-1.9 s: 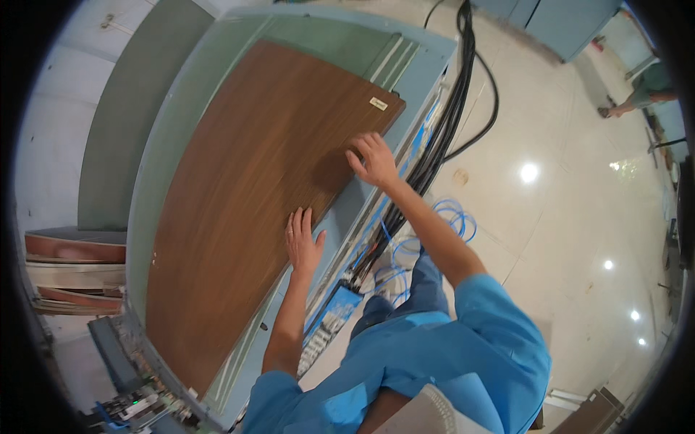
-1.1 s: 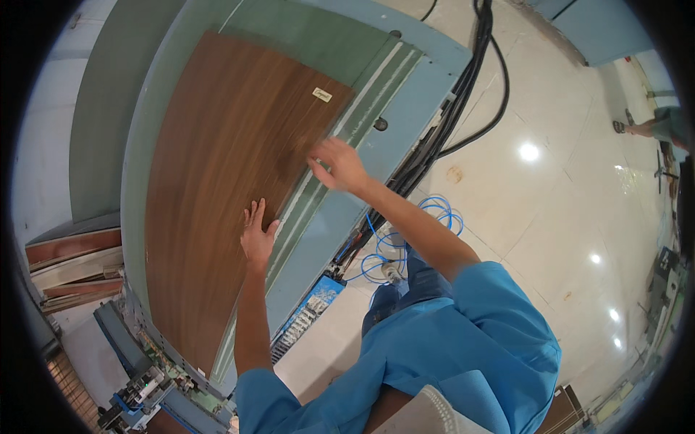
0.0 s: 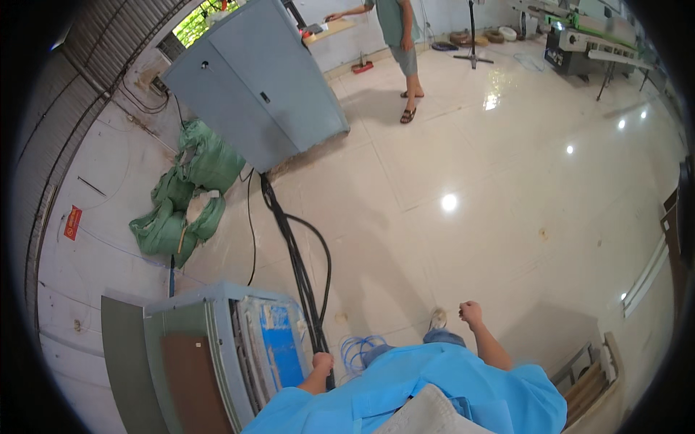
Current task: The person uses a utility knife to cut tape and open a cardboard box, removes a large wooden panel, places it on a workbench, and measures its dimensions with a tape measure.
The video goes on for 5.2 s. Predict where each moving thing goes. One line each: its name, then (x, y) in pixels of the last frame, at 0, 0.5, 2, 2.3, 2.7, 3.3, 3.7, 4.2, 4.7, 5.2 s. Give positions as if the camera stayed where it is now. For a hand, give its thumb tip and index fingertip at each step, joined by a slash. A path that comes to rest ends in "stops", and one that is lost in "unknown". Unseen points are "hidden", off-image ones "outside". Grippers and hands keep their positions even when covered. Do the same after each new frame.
left hand: (335, 355)/(336, 357) (424, 278)/(423, 281) (495, 132)/(497, 135) (509, 129)/(510, 132) (535, 144)/(536, 148) (529, 149)/(530, 150) (512, 178)/(513, 181) (518, 251)/(518, 247) (515, 321)/(513, 317) outside
right hand: (461, 306)/(460, 309) (516, 237)/(514, 241) (545, 133)/(547, 135) (522, 101)/(524, 103) (508, 90)/(509, 92) (502, 112)/(503, 114) (482, 112)/(484, 113) (424, 191)/(427, 189) (375, 340)/(378, 337) (361, 381)/(366, 377)

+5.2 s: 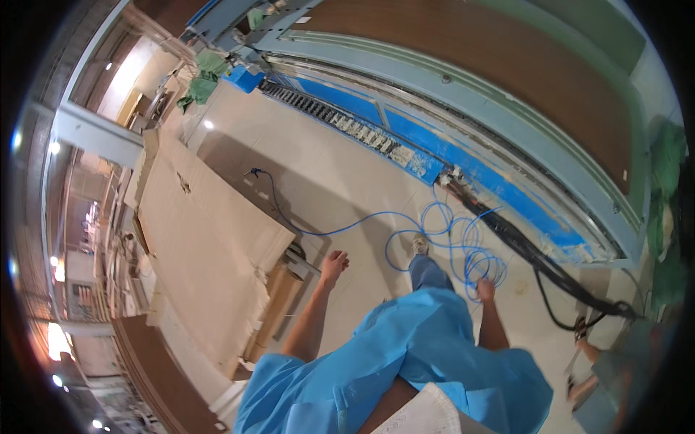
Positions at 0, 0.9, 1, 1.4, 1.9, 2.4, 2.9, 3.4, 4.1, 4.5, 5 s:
large brown wooden panel: (500, 56) (426, 44) (421, 42) (415, 42) (433, 67) (424, 57) (426, 58) (439, 52) (464, 65) (458, 72) (457, 80)
left hand: (346, 246)/(348, 248) (294, 36)/(294, 30) (297, 34)/(293, 29) (303, 20)/(295, 29) (305, 24)/(296, 34) (309, 24)/(298, 33) (309, 24)/(297, 33) (308, 30)/(298, 34) (360, 51)/(347, 64) (356, 50)/(349, 62) (359, 50)/(352, 60)
right hand: (476, 276)/(475, 282) (465, 48)/(482, 50) stops

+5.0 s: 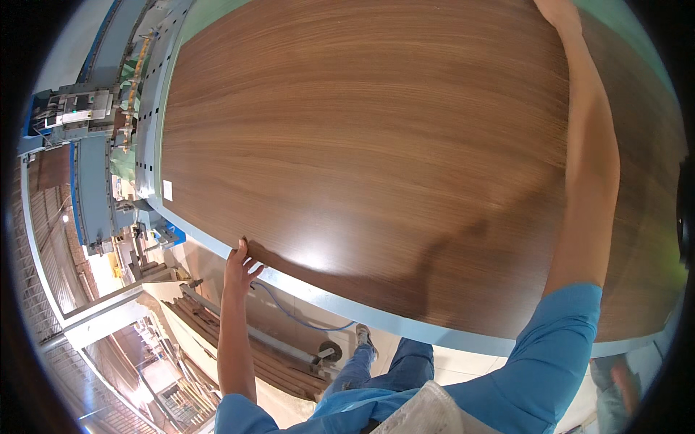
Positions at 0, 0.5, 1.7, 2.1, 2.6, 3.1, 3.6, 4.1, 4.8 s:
large brown wooden panel: (424, 157) (427, 140) hidden hidden hidden hidden hidden hidden hidden
left hand: (241, 239)/(248, 244) (245, 238)/(252, 244) (388, 362)/(384, 356) (469, 377)/(464, 363) (535, 408)/(535, 397) (586, 414)/(586, 410) (591, 392)/(587, 392) (611, 403)/(609, 400) (559, 414)/(557, 412)
right hand: outside outside (444, 399)/(441, 392) (470, 414)/(462, 405) (534, 424)/(531, 418) outside/(563, 432) unknown

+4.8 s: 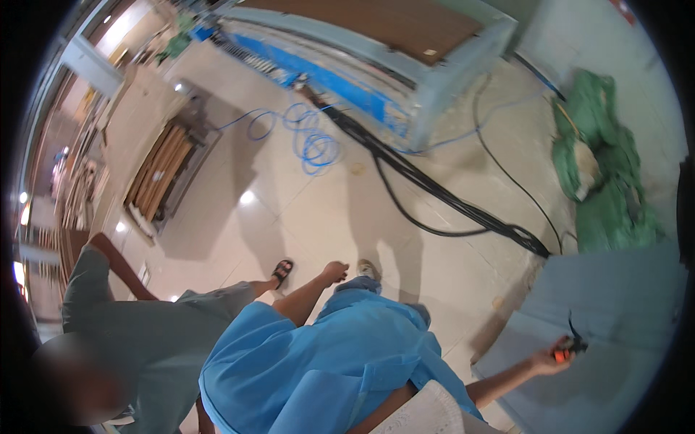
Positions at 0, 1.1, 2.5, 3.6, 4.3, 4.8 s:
orange and black tape measure: (566, 349) (226, 103) (225, 19) (261, 7) (240, 26) (240, 26)
left hand: (349, 264)/(347, 269) (224, 110)/(231, 114) (202, 21)/(204, 22) (215, 43)/(215, 46) (225, 33)/(226, 36) (224, 32)/(225, 35)
right hand: (569, 356)/(572, 347) (223, 110)/(226, 109) (225, 26)/(229, 30) (267, 6)/(273, 12) (243, 31)/(249, 33) (243, 31)/(249, 32)

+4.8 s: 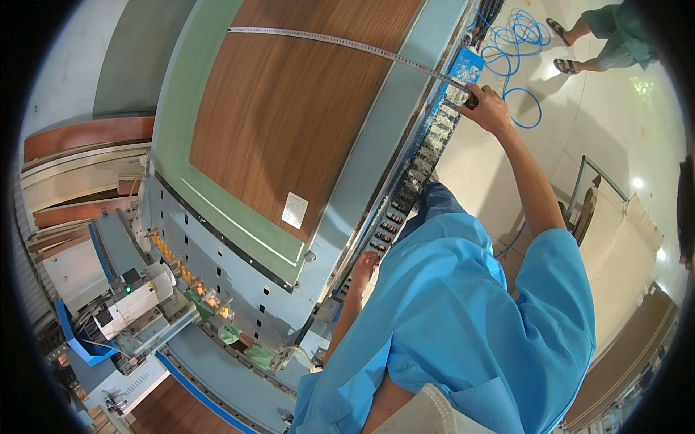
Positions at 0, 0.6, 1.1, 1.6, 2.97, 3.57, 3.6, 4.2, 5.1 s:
orange and black tape measure: (470, 100) (439, 186) (469, 193) (438, 138) (351, 148) (320, 206) (315, 214) (288, 262) (283, 259)
left hand: (375, 255)/(377, 253) (382, 199)/(392, 194) (340, 153)/(351, 151) (419, 98)/(431, 108) (351, 128)/(356, 140) (320, 169)/(325, 180) (313, 179)/(319, 189) (284, 237)/(288, 244) (281, 233)/(284, 241)
right hand: (461, 110)/(467, 86) (425, 180)/(427, 178) (455, 197)/(446, 187) (439, 93)/(449, 102) outside (479, 22)/(480, 30) (488, 38)/(489, 45) (462, 176)/(464, 180) (461, 195)/(464, 196)

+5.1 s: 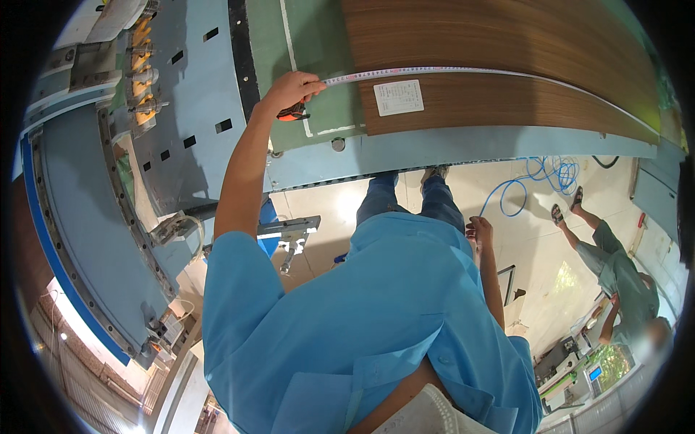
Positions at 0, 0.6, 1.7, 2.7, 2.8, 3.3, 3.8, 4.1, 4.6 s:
orange and black tape measure: (291, 112) (294, 111) (292, 110) (477, 240) (484, 255) (541, 257) (585, 259) (602, 264) (615, 250)
left hand: (323, 87)/(312, 95) (325, 86)/(314, 95) (323, 85)/(313, 93) (517, 202)/(513, 204) (543, 195)/(538, 198) (608, 165)/(603, 169) (638, 166)/(635, 169) (641, 162)/(638, 165) (626, 203)/(624, 209)
right hand: (473, 218)/(469, 219) (470, 221)/(467, 221) (470, 224)/(469, 225) (492, 231)/(486, 222) (492, 243)/(486, 238) (544, 252)/(537, 243) (585, 255)/(580, 250) (605, 264)/(601, 259) (622, 251)/(619, 249)

